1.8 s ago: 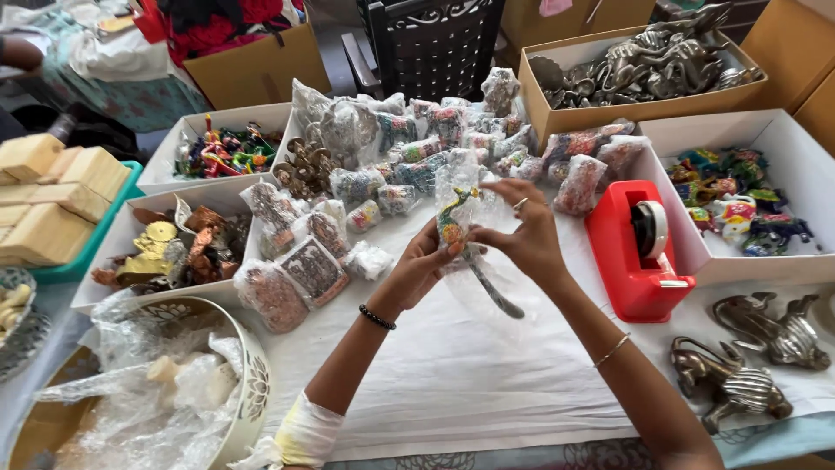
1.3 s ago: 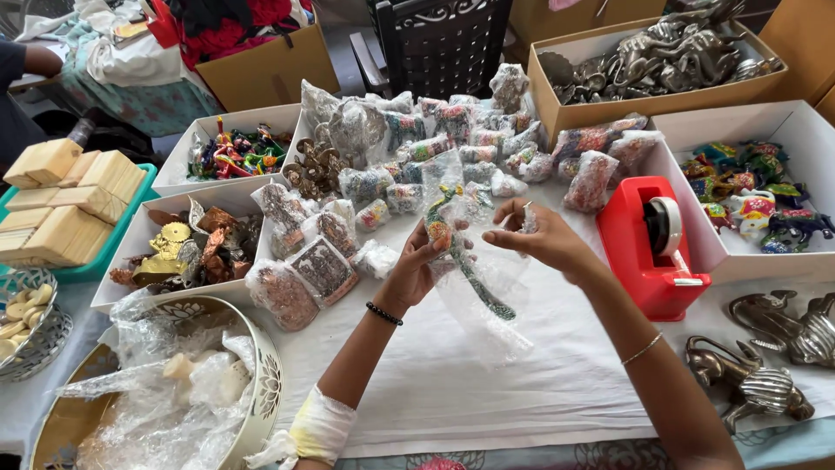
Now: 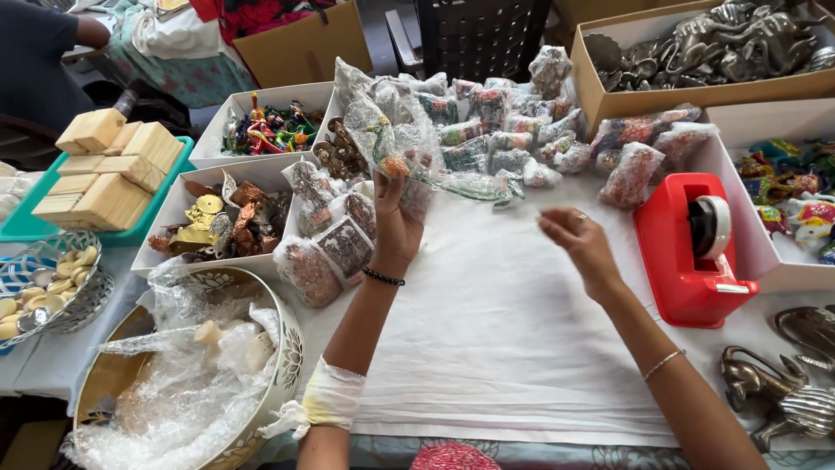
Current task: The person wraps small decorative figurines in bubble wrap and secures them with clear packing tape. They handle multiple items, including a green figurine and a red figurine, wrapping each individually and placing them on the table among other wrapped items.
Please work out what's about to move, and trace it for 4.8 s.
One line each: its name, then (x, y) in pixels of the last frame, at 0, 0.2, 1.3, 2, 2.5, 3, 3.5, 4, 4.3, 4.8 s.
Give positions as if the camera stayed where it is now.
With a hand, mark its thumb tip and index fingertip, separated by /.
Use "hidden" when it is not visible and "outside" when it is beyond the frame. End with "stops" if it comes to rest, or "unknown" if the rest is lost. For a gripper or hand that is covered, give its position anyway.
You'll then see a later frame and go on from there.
green peacock figurine in bubble wrap: (412, 167) (430, 174) (449, 208) (471, 189) (489, 194) (493, 215) (491, 194) (439, 189) stops
left hand: (399, 174)/(396, 159) (419, 179)/(414, 157) (438, 205)/(440, 172) (467, 199)/(463, 167) (467, 188)/(496, 178) (499, 198)/(505, 189) (532, 212)/(518, 185) (440, 165)/(417, 179) (423, 168)/(396, 165) (436, 176)/(420, 159)
right hand: (540, 226)/(541, 216) (498, 235)/(506, 218) (509, 251)/(507, 260) (496, 268)/(497, 260) (512, 241)/(505, 243) (506, 262)/(507, 249) (528, 239)/(532, 229) (456, 311)/(484, 263) (530, 233)/(524, 228) (534, 230)/(532, 224)

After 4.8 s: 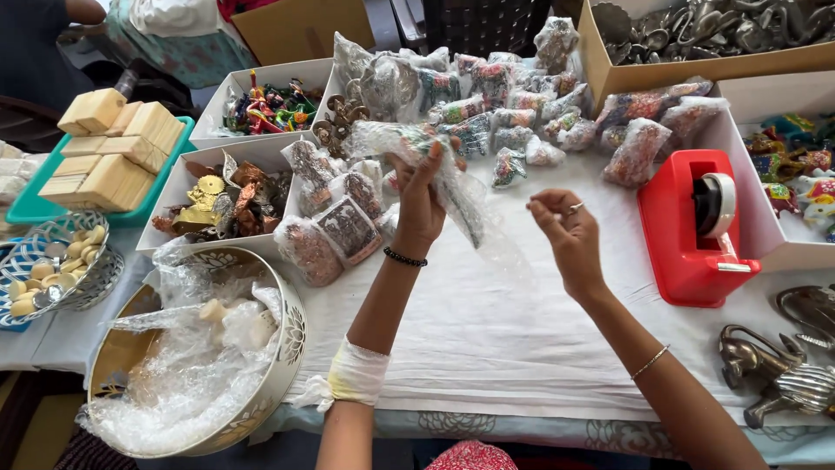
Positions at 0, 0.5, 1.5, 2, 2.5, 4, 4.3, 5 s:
green peacock figurine in bubble wrap: (437, 170) (501, 185) (506, 206) (497, 221) (515, 183) (531, 245) (505, 218) (489, 207)
left hand: (434, 151)/(418, 133) (507, 197)/(485, 168) (529, 200)/(490, 156) (480, 159)/(494, 162) (453, 167)/(458, 160) (451, 179)/(477, 168) (471, 204)/(446, 153) (456, 188)/(498, 176)
right hand: (535, 208)/(534, 202) (534, 203)/(537, 190) (516, 231)/(520, 206) (510, 239)/(513, 213) (535, 220)/(538, 188) (537, 225)/(522, 231) (514, 230)/(517, 208) (488, 255)/(489, 224)

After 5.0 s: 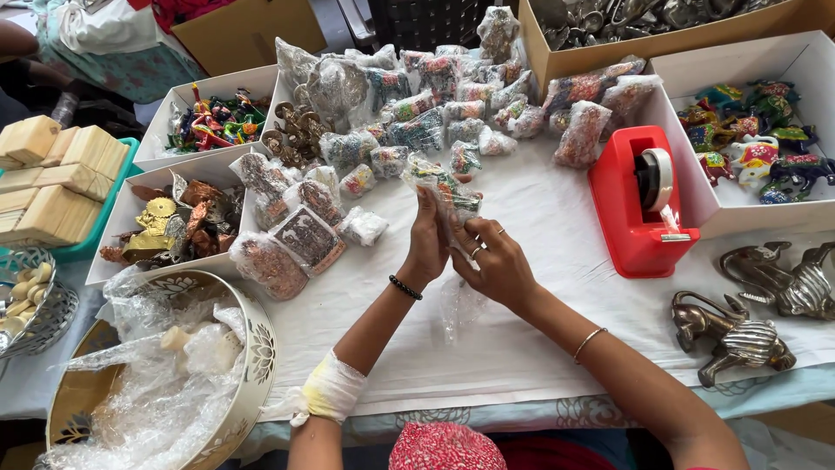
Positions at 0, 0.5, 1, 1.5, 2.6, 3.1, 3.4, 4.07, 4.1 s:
green peacock figurine in bubble wrap: (447, 205) (441, 200) (455, 219) (459, 240) stops
strip of clear tape: hidden hidden hidden hidden (687, 260) (676, 290) stops
left hand: (416, 188)/(456, 173) (424, 179)/(448, 179) (462, 210)/(473, 210) (493, 239)/(494, 219) (486, 211)/(487, 205) (684, 267)/(687, 277) (685, 266)/(694, 266) (680, 273)/(688, 270) (681, 273)/(687, 270)
right hand: (453, 252)/(451, 221) (439, 267)/(444, 263) (710, 204)/(706, 196) (712, 222)/(706, 222) (704, 288)/(715, 282) (669, 291)/(679, 298) (675, 298)/(684, 300) (677, 310)/(685, 311) (676, 310)/(685, 311)

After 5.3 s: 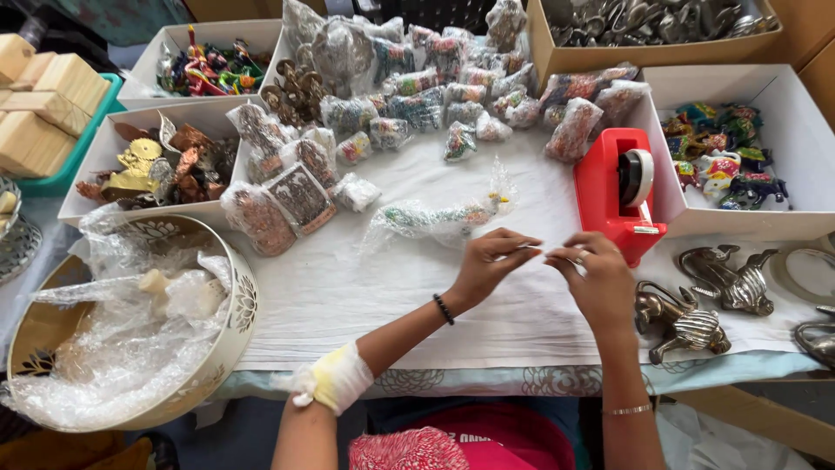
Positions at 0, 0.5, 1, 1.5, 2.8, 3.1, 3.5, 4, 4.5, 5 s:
green peacock figurine in bubble wrap: (438, 219) (438, 219) (438, 219) (447, 219) (464, 197) (463, 194) (455, 191) (471, 179) (467, 179) (464, 184)
strip of clear tape: (543, 252) (509, 231) (506, 231) (503, 211) hidden hidden hidden hidden hidden hidden
left hand: (533, 257)/(540, 244) (498, 236)/(495, 222) (491, 232)/(493, 222) (478, 219)/(483, 197) (466, 220)/(474, 203) (481, 236)/(470, 207) (473, 226)/(471, 219) (484, 238)/(476, 206) (483, 238)/(473, 209) (482, 235)/(483, 221)
right hand: (551, 257)/(559, 248) (519, 234)/(522, 226) (515, 239)/(515, 226) (510, 227)/(518, 216) (498, 211)/(495, 204) (499, 213)/(494, 204) (483, 220)/(485, 211) (494, 199)/(498, 208) (510, 228)/(493, 203) (496, 223)/(491, 216)

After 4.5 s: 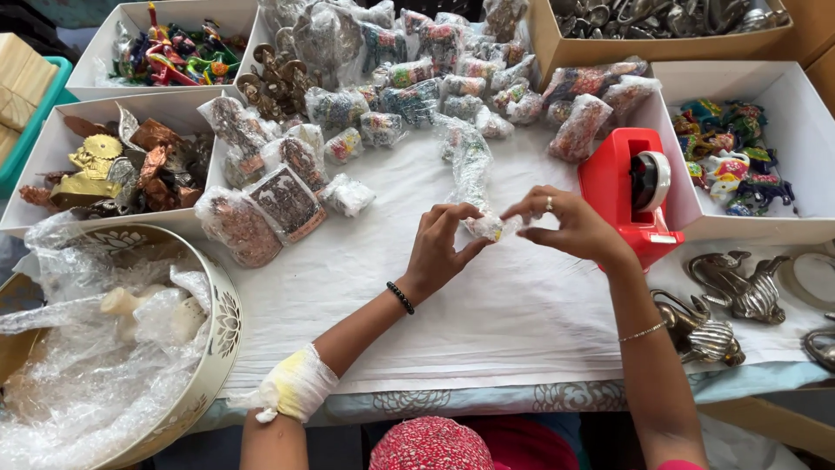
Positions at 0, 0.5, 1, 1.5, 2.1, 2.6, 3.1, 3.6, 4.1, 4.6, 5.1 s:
green peacock figurine in bubble wrap: (474, 183) (471, 188) (489, 203) (513, 214) (512, 215) (509, 215) (507, 215) (514, 213) (517, 214) (519, 188) (496, 183)
strip of clear tape: hidden hidden hidden hidden hidden (669, 260) (515, 275) (489, 242) hidden hidden hidden
left hand: (490, 245)/(479, 215) (488, 242)/(490, 227) (474, 218)/(465, 212) (494, 253)/(491, 221) (491, 252)/(486, 228) (491, 253)/(486, 229) (489, 251)/(487, 227) (481, 248)/(489, 223) (475, 218)/(489, 229) (501, 241)/(498, 212) (455, 199)/(479, 194)
right hand: (520, 236)/(503, 209) (506, 231)/(501, 224) (508, 233)/(510, 229) (499, 246)/(501, 243) (720, 222)/(702, 221) (691, 251)/(673, 265) (528, 280)/(521, 278) (494, 248)/(491, 234) (504, 208)/(508, 206) (505, 223)/(506, 218) (489, 248)/(493, 218)

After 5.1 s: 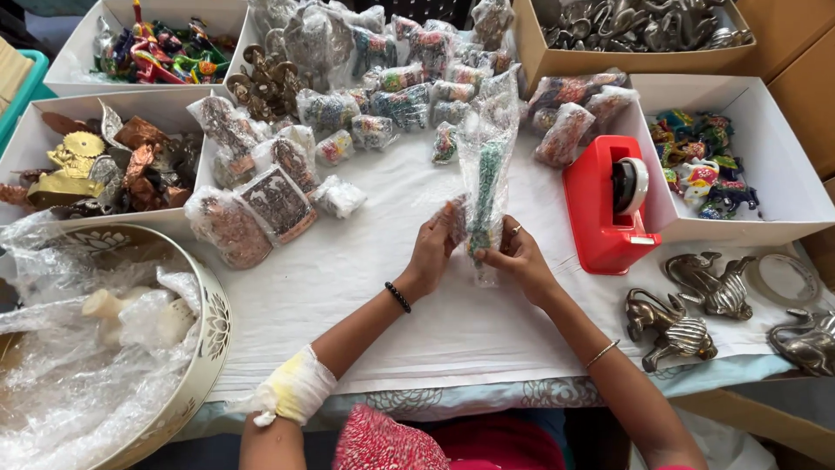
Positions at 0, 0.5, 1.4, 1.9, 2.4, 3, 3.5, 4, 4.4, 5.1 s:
green peacock figurine in bubble wrap: (485, 189) (493, 181) (494, 204) (490, 215) (487, 217) (494, 216) (487, 218) (478, 196) (471, 198) (465, 211)
strip of clear tape: hidden hidden hidden hidden (644, 220) (646, 264) (478, 228) hidden hidden hidden
left hand: (445, 205)/(468, 200) (456, 213)/(478, 216) (474, 227)/(470, 190) (467, 230)/(484, 227) (471, 230)/(487, 221) (470, 231)/(487, 215) (466, 231)/(483, 213) (457, 224)/(439, 172) (439, 169)/(461, 177) (447, 203)/(439, 209)
right hand: (478, 254)/(481, 223) (492, 212)/(496, 213) (503, 257)/(499, 222) (679, 232)/(656, 228) (659, 230)/(649, 233) (644, 265)/(655, 263) (476, 223)/(477, 237) (477, 227)/(479, 220) (478, 206)/(466, 214) (480, 245)/(478, 243)

